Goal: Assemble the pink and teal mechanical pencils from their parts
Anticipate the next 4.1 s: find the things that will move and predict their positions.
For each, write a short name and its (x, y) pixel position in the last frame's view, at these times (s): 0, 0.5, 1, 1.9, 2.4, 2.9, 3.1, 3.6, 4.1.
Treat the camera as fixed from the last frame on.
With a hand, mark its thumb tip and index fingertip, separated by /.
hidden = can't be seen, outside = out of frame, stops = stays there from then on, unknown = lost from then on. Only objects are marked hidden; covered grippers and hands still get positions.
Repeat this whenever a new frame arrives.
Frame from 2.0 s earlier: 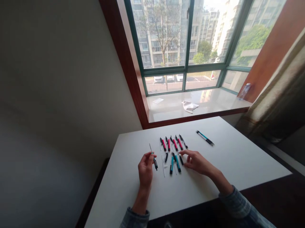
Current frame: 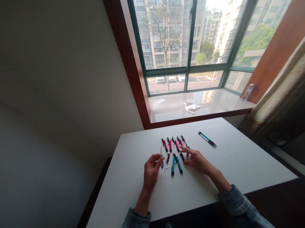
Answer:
teal pen barrel with black end: (162, 163) hidden hidden (162, 164) hidden hidden hidden (155, 161) (163, 170)
thin white pen refill: (162, 152) (168, 156) (173, 153) (169, 166) (167, 168) (186, 169) (185, 168) (183, 167) hidden
left hand: (163, 157)/(162, 156) (168, 161)/(168, 159) (162, 158)/(164, 158) (168, 162)/(167, 166) (164, 160)/(164, 164) (157, 156)/(157, 158) (158, 156)/(159, 158) (161, 156)/(161, 159) (173, 167)/(173, 170)
right hand: (184, 162)/(179, 146) (167, 159)/(167, 157) (174, 157)/(172, 155) (169, 170)/(170, 168) (169, 176)/(170, 175) (188, 174)/(187, 171) (186, 170)/(184, 167) (182, 168)/(182, 166) (172, 171)/(166, 166)

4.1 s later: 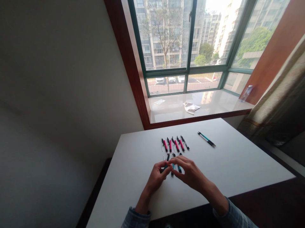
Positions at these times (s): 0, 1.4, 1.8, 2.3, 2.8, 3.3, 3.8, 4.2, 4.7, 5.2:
teal pen barrel with black end: (163, 169) (163, 168) (168, 162) (170, 156) (189, 155) (187, 162) (185, 162) (185, 165) stops
left hand: (173, 166)/(173, 169) (163, 159)/(161, 158) (162, 158)/(161, 156) (167, 161)/(166, 159) (166, 160)/(165, 159) (166, 160)/(165, 159) (168, 160)/(168, 159) (173, 165)/(174, 164) (174, 167)/(175, 165) (170, 162)/(169, 158)
right hand: (172, 170)/(166, 165) (163, 177)/(165, 175) (172, 166)/(171, 165) (174, 153)/(173, 151) (193, 160)/(194, 158) (190, 168)/(191, 168) (188, 170)/(185, 168) (180, 167)/(177, 164) (175, 167)/(174, 164) (181, 161)/(178, 160)

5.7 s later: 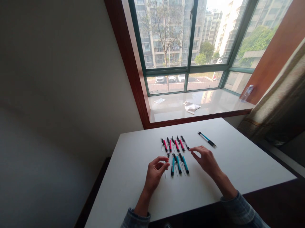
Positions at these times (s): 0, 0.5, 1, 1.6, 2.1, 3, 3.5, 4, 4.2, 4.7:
teal pen barrel with black end: (204, 137) (204, 137) (207, 134) (169, 174) (165, 176) (164, 175) (163, 176) (164, 172) (165, 171) (166, 168)
black pen grip section: (211, 143) (211, 143) (222, 137) (174, 163) (172, 163) stops
left hand: (170, 163)/(169, 161) (170, 162)/(169, 161) (169, 161)/(169, 160) (173, 168)/(172, 163) (171, 165)/(173, 162) (170, 163)/(172, 162) (170, 164)/(172, 162) (171, 165)/(171, 164) (172, 167)/(170, 166) (173, 167)/(172, 165)
right hand: (192, 152)/(189, 151) (214, 142)/(213, 142) (216, 136)/(217, 133) (175, 155)/(175, 151) (175, 156)/(175, 147) (175, 156)/(174, 148) (188, 154)/(187, 148) (186, 153)/(184, 149) (178, 165)/(182, 165) (173, 157)/(183, 166)

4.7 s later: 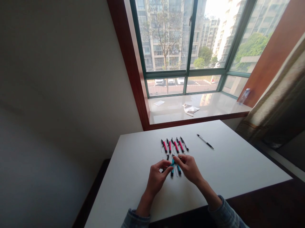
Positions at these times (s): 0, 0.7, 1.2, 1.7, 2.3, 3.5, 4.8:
black pen grip section: (173, 160) (172, 158) (168, 156) (167, 154) (166, 154) (173, 141) (188, 157)
left hand: (174, 167)/(173, 166) (171, 165)/(171, 164) (169, 163)/(170, 163) stops
right hand: (174, 157)/(183, 166) (173, 158)/(175, 161) (171, 157)/(174, 141) (168, 157)/(168, 143) (167, 157)/(165, 147) (173, 144)/(174, 133) (189, 161)/(185, 144)

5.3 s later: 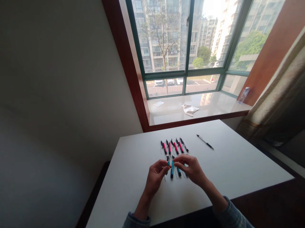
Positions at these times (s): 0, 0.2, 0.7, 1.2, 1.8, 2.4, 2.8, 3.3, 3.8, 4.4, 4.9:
teal pen barrel with black end: (168, 164) (167, 166) (158, 163) (156, 167) (156, 165) (164, 168) (165, 171) (165, 171) (161, 163) (165, 171) (173, 168)
thin white pen refill: (170, 158) (170, 159) (171, 159) (168, 171) (189, 167) hidden hidden hidden hidden (189, 170) (189, 170)
left hand: (171, 166)/(170, 165) (171, 167)/(170, 166) (164, 162)/(166, 162) (166, 164)/(166, 167) (165, 162)/(166, 165) (169, 166)/(171, 172) (173, 169)/(174, 175) (172, 169)/(175, 171) (163, 162)/(169, 161) (169, 167)/(168, 158) (166, 164)/(167, 161)
right hand: (175, 163)/(174, 162) (169, 164)/(168, 164) (172, 163)/(171, 159) (169, 177)/(170, 178) (188, 166)/(187, 167) (174, 171)/(170, 164) (171, 172)/(167, 168) (174, 171)/(170, 167) (188, 161)/(184, 155) (165, 178)/(168, 174) (176, 168)/(175, 166)

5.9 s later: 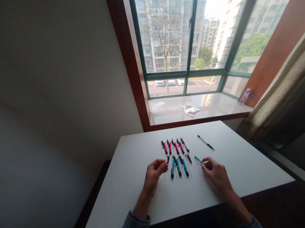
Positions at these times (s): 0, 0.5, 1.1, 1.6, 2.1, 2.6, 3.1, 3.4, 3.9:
teal pen barrel with black end: (199, 160) (198, 161) (193, 162) (192, 166) stops
left hand: (168, 163)/(166, 162) (168, 163)/(167, 163) (168, 163)/(168, 165) (173, 168)/(172, 168) (172, 168)/(171, 167) (169, 166)/(168, 161) stops
right hand: (201, 163)/(202, 162) (200, 164)/(201, 163) (194, 166)/(192, 163) (176, 168)/(174, 162) (174, 166)/(174, 163) (188, 160)/(186, 160) (189, 162)/(185, 161) (199, 153)/(197, 151) (211, 144)/(211, 143)

